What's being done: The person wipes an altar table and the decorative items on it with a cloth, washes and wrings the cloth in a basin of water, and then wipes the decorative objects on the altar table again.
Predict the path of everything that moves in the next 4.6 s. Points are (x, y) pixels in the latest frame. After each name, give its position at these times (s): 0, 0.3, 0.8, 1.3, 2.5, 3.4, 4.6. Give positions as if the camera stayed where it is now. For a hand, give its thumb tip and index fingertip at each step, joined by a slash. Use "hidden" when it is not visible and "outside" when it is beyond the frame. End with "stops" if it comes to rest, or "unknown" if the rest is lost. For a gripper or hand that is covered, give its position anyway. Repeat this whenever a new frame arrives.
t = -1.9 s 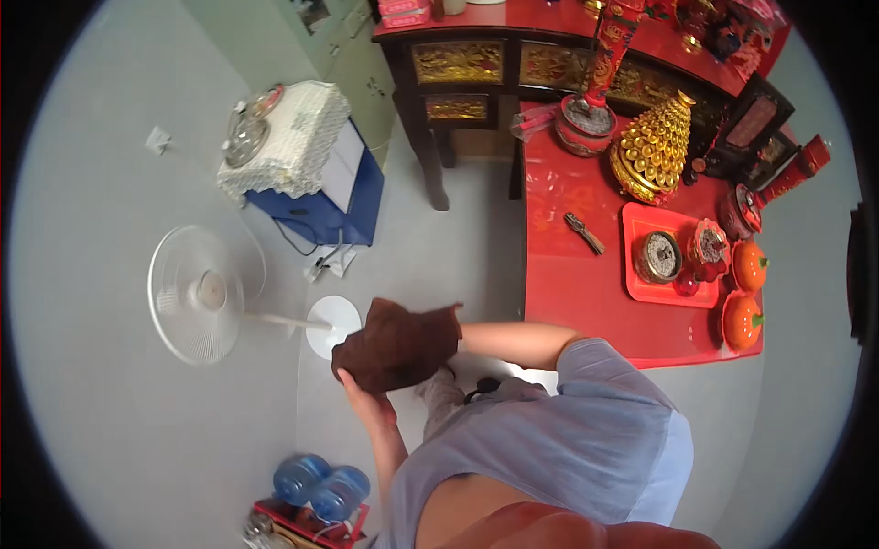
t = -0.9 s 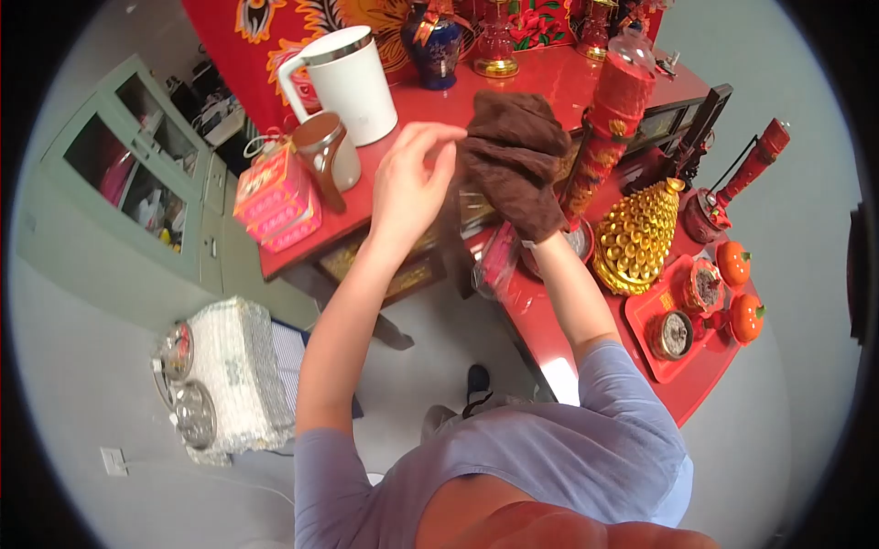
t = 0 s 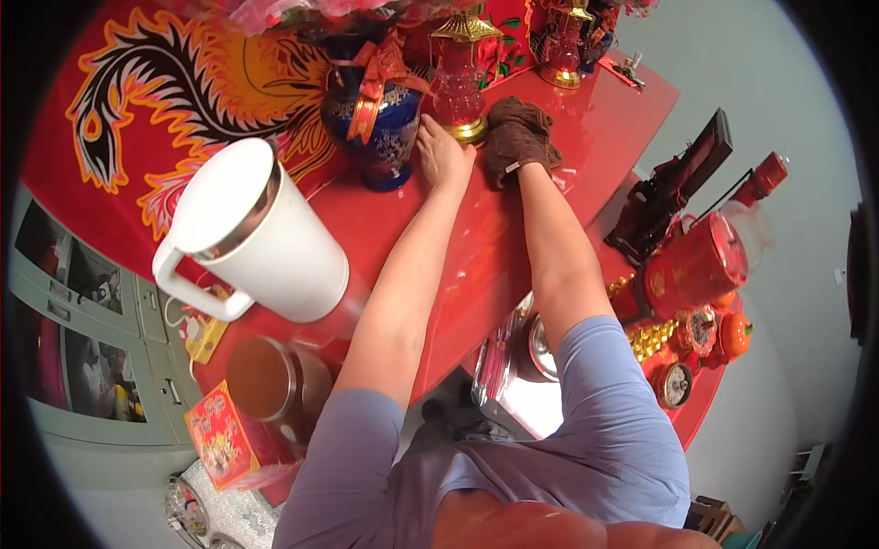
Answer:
brown cleaning cloth: (518, 137) (505, 118) (507, 129) (500, 170) (452, 187) (441, 154) (447, 182)
left hand: (468, 145)/(425, 117) (475, 140)/(428, 124) (472, 142)/(427, 122) (456, 154)/(427, 121) (464, 160)/(454, 147) (437, 100)/(428, 95) (465, 139)/(454, 133)
right hand: (496, 147)/(500, 120) (479, 115)/(468, 99) (484, 120)/(481, 104) (468, 167)/(465, 156) (437, 97)/(457, 76) (445, 97)/(461, 85) (444, 104)/(481, 86)

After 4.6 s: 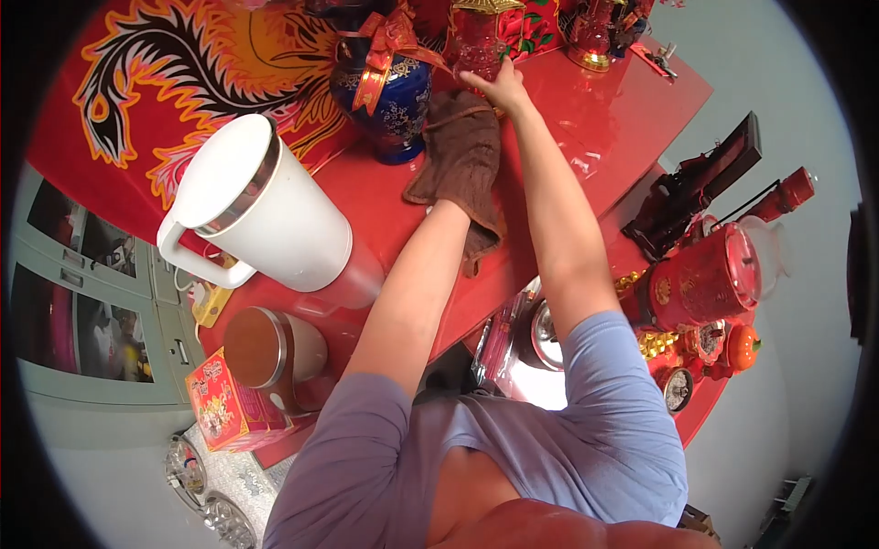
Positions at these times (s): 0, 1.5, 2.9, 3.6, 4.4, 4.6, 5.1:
brown cleaning cloth: (460, 158) (531, 78) (521, 103) (485, 118) (505, 120) (502, 102) (520, 74)
left hand: (480, 115)/(470, 109) (491, 113)/(449, 95) (489, 87)/(456, 60) (479, 99)/(446, 80) (482, 85)/(448, 66) (487, 83)/(452, 65) (475, 89)/(454, 60)
right hand: (462, 78)/(503, 62) (501, 63)/(505, 55) (493, 74)/(495, 63) (462, 106)/(470, 91) (468, 93)/(477, 79) (470, 83)/(480, 70) (486, 51)/(489, 44)

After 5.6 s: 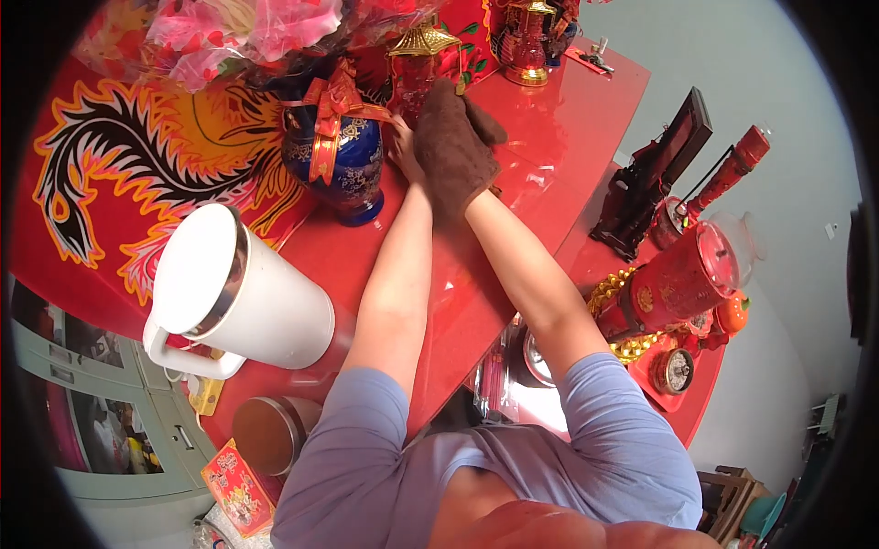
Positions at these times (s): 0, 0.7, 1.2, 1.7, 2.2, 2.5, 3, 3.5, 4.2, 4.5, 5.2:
brown cleaning cloth: (455, 145) (436, 146) (423, 187) (429, 125) (401, 120) (389, 113) (407, 120) (454, 164) (515, 90) (467, 44) (438, 68)
left hand: (437, 123)/(399, 113) (432, 139)/(439, 130) (457, 168)/(429, 147) (448, 92)/(399, 77) (417, 84)/(382, 81) (401, 79)/(372, 80) (426, 87)/(405, 89) (421, 118)/(405, 116) (438, 88)/(396, 70) (440, 66)/(406, 76) (422, 77)/(422, 75)
right hand: (425, 117)/(437, 100) (423, 174)/(419, 162) (441, 120)/(460, 102) (430, 114)/(439, 96) (416, 105)/(436, 89) (408, 112)/(436, 90) (429, 108)/(437, 91) (441, 141)/(442, 128) (482, 68)/(488, 59) (449, 41)/(450, 34) (413, 71)/(424, 51)

